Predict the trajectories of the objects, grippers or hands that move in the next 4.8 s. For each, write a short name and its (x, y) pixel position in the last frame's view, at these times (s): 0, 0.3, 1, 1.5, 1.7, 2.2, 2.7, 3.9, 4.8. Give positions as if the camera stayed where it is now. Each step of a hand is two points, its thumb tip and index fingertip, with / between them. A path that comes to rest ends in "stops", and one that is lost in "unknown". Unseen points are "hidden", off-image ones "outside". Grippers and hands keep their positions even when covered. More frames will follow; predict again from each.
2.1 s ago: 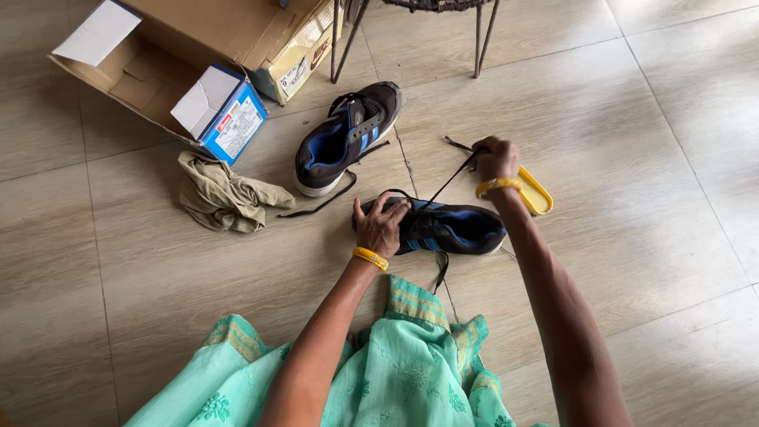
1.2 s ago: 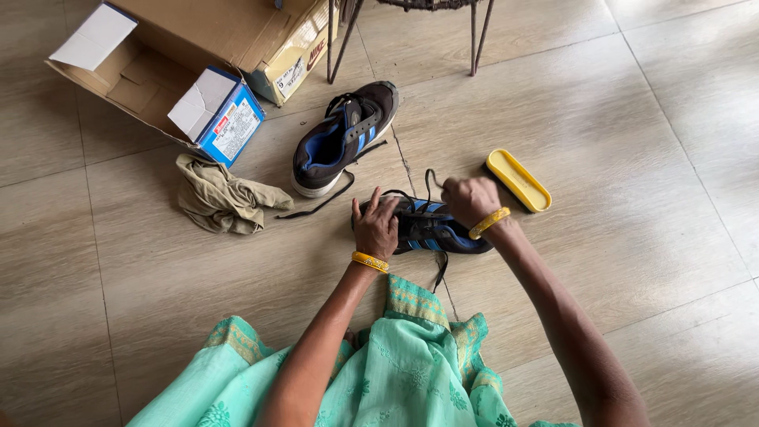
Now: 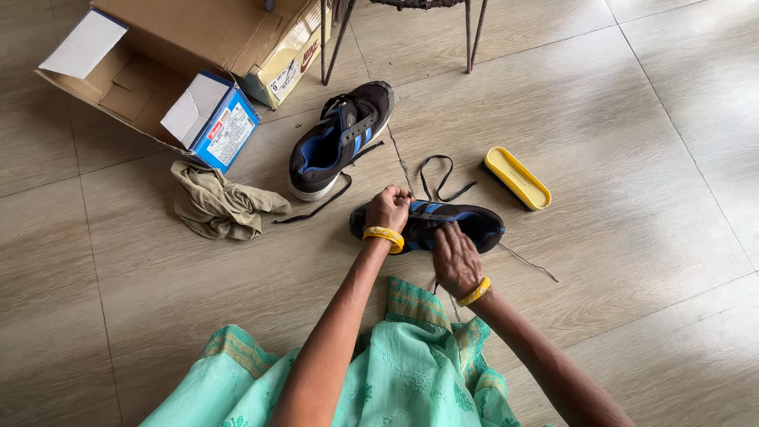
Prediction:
black sneaker with blue stripes: (427, 224) (427, 229) (451, 239) (443, 241) (441, 230) (444, 236) (447, 239) (445, 246) (438, 257)
black shoelace: (435, 178) (433, 182) (381, 204) (400, 198) (403, 224) (404, 228) (443, 252) (437, 283) (423, 288)
left hand: (408, 198)/(407, 199) (406, 190)/(408, 191) (320, 124)/(333, 129) (439, 219)/(435, 226) (451, 255)/(451, 255) (448, 265)/(444, 265) (446, 205)/(442, 207) (432, 227)/(446, 221) (439, 223)/(431, 221)
right hand: (437, 244)/(440, 228) (437, 249)/(441, 225) (469, 241)/(465, 231) (457, 209)/(449, 222) (450, 218)/(441, 221) (471, 213)/(461, 217) (473, 241)/(468, 245) (449, 249)/(446, 240) (450, 243)/(442, 244)

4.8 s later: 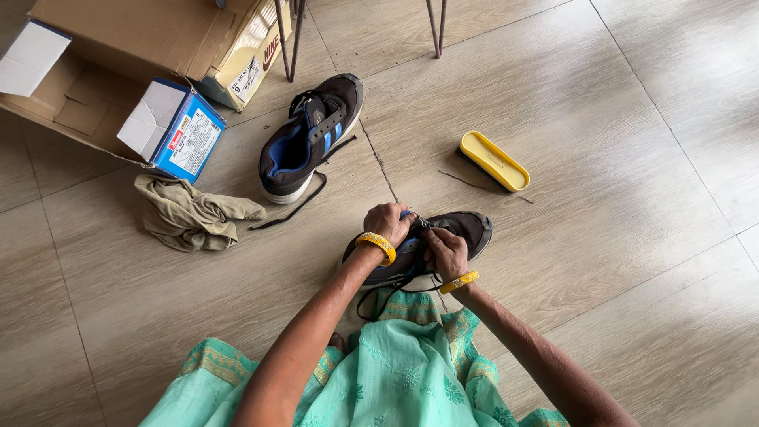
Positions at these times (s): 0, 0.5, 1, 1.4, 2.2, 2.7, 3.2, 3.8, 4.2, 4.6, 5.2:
black shoelace: (406, 280) (406, 276) (414, 276) (423, 276) (423, 283) (424, 287) (420, 292) (423, 288) (422, 291) (424, 294) (421, 302)
left hand: (417, 214)/(409, 212) (426, 218)/(425, 218) (428, 218)/(424, 217) (425, 217)/(423, 218) (426, 221)/(424, 222) (427, 228)/(427, 227) (421, 231)/(422, 228) (413, 233)/(411, 229) (414, 232)/(411, 231) (416, 232)/(413, 230) (413, 241)/(411, 236)
right hand: (429, 233)/(422, 234) (436, 229)/(429, 234) (443, 225)/(434, 228) (431, 234)/(428, 232) (429, 235)/(432, 240) (430, 233)/(430, 240) (420, 238)/(421, 240) stops

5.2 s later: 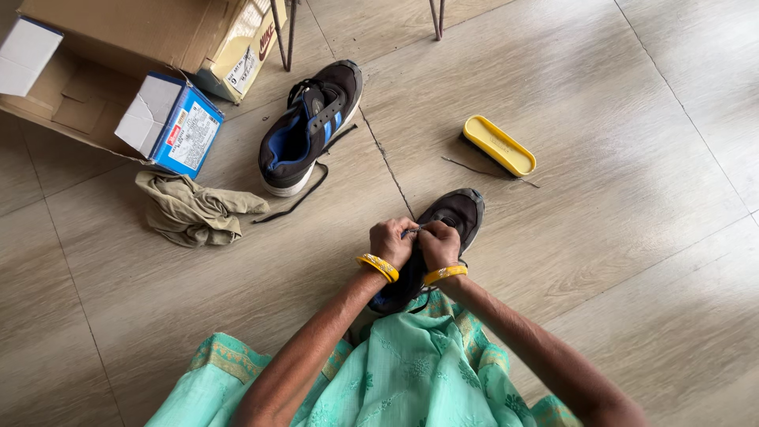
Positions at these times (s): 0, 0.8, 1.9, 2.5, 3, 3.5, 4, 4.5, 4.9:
left hand: (417, 233)/(415, 229) (413, 236)/(414, 224) (413, 226)/(411, 222) (418, 227)/(418, 225) (418, 218)/(417, 221) (418, 219)/(416, 222) (416, 223)/(417, 220) (413, 224)/(415, 221) (410, 228)/(410, 225)

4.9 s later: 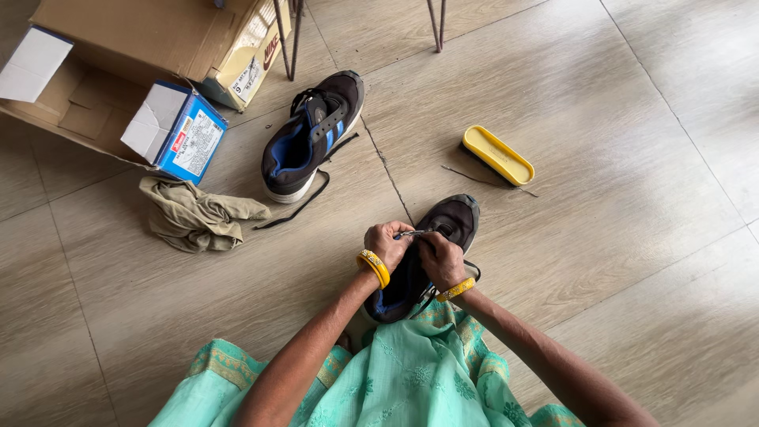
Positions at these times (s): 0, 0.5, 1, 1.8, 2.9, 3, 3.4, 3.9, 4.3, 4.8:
black shoelace: (429, 293) (426, 296) (427, 300) (425, 297) (419, 297) (419, 297) (420, 297) (417, 296) (419, 292) (425, 276)

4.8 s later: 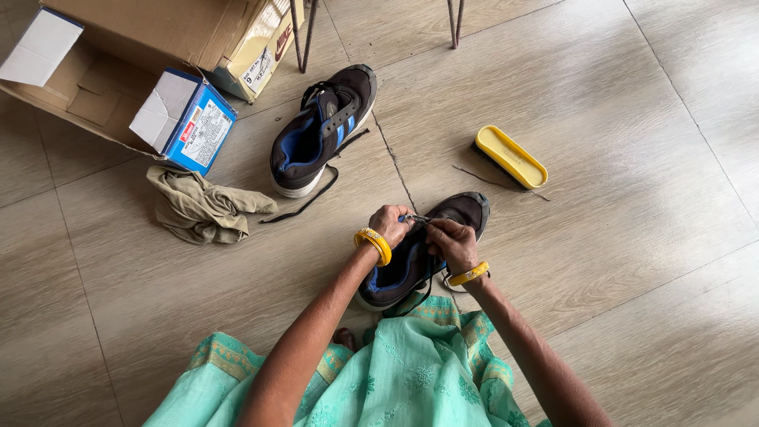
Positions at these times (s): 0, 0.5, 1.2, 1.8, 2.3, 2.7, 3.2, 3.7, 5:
left hand: (414, 221)/(414, 219) (422, 228)/(424, 215) (427, 216)/(421, 211) (426, 208)/(428, 208) (422, 204)/(421, 206) (423, 205)/(425, 209) (422, 202)/(425, 208) (423, 209)/(418, 212) (412, 209)/(411, 213)

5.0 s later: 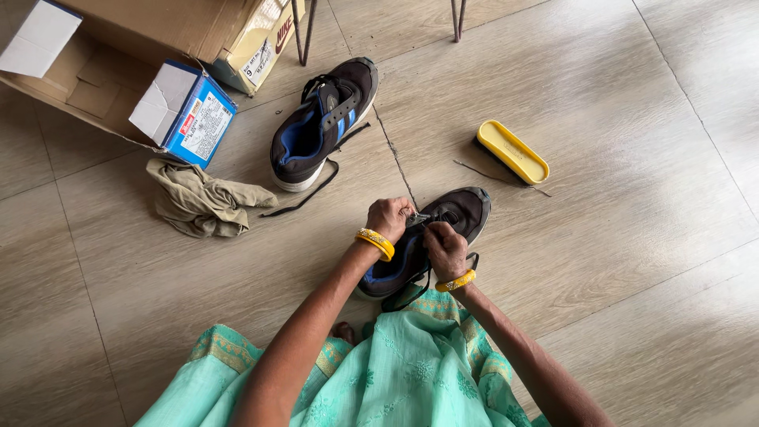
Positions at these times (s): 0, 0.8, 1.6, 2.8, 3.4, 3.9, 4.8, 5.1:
black shoelace: (428, 273) (429, 274) (430, 268) (426, 287) (428, 284) (424, 290) stops
left hand: (413, 206)/(413, 210) (419, 220)/(417, 217) (417, 220)/(416, 220) (418, 219)/(416, 217) (413, 219)/(412, 218) (414, 221)/(412, 218) (408, 220)/(408, 215) (407, 221)/(407, 215)
right hand: (426, 232)/(425, 228) (426, 232)/(423, 228) (427, 226)/(423, 224) (421, 221)/(427, 229) (417, 228)/(423, 223) (421, 224)/(423, 224) (415, 225)/(417, 223) (414, 222)/(415, 221)

